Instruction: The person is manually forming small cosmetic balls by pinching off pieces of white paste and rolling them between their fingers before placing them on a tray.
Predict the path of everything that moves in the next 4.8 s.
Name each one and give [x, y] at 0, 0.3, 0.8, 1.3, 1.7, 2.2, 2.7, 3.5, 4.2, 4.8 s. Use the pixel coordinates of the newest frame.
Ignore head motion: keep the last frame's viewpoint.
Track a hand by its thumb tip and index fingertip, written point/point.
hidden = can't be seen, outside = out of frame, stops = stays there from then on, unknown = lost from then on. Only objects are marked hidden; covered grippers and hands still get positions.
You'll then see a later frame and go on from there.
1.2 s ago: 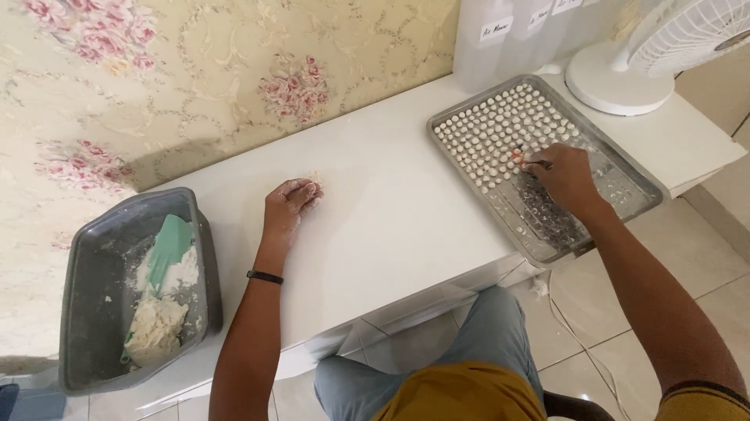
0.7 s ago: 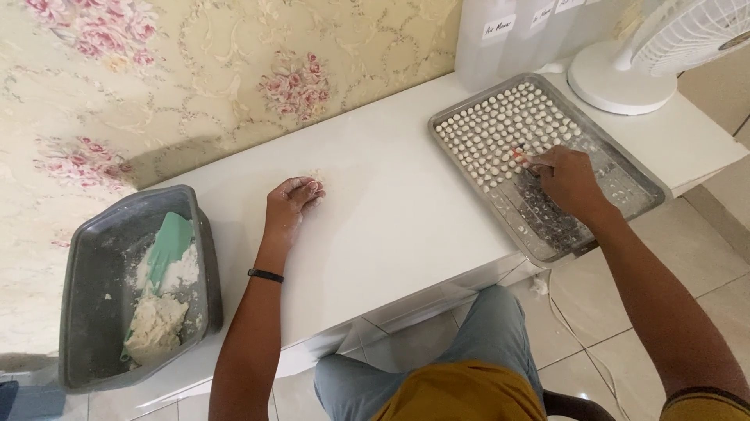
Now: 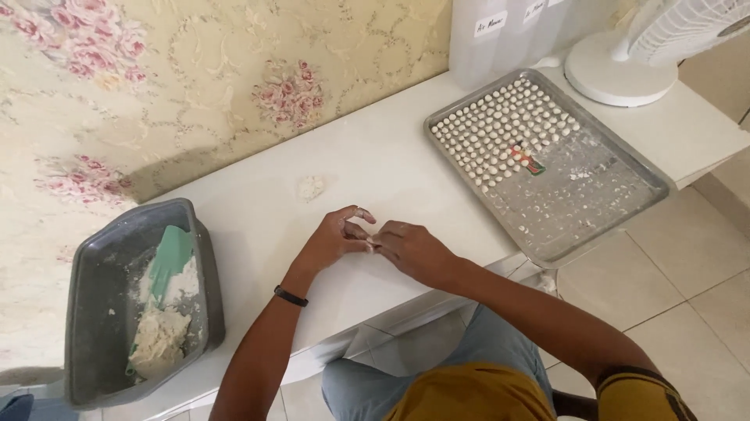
small white paste ball: [370, 241] [438, 209] [535, 162] [536, 162] [530, 164] [520, 166] stops
small piece of white paste: hidden hidden hidden hidden hidden [324, 195] [333, 189] [336, 185] stops
left hand: [371, 251]/[374, 222] [319, 197]/[308, 195] [310, 199]/[305, 192] [308, 202]/[306, 199] [320, 194]/[315, 185] stops
right hand: [377, 250]/[377, 246] [473, 179]/[470, 174] [543, 160]/[537, 155] [545, 157]/[546, 162] [480, 169]/[480, 160] [325, 202]/[321, 196] [339, 193]/[333, 187] [333, 187]/[333, 186] [336, 189]/[335, 178] [337, 191]/[340, 181]

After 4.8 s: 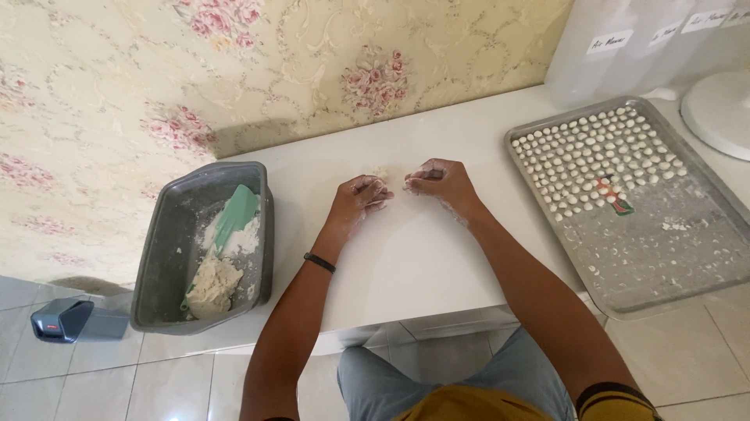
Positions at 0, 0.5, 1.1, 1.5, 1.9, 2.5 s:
right hand: [407, 185]/[411, 176] [415, 179]/[417, 178] [419, 175]/[420, 173] [420, 171]/[421, 167] [417, 178]/[421, 167] [415, 180]/[428, 175]

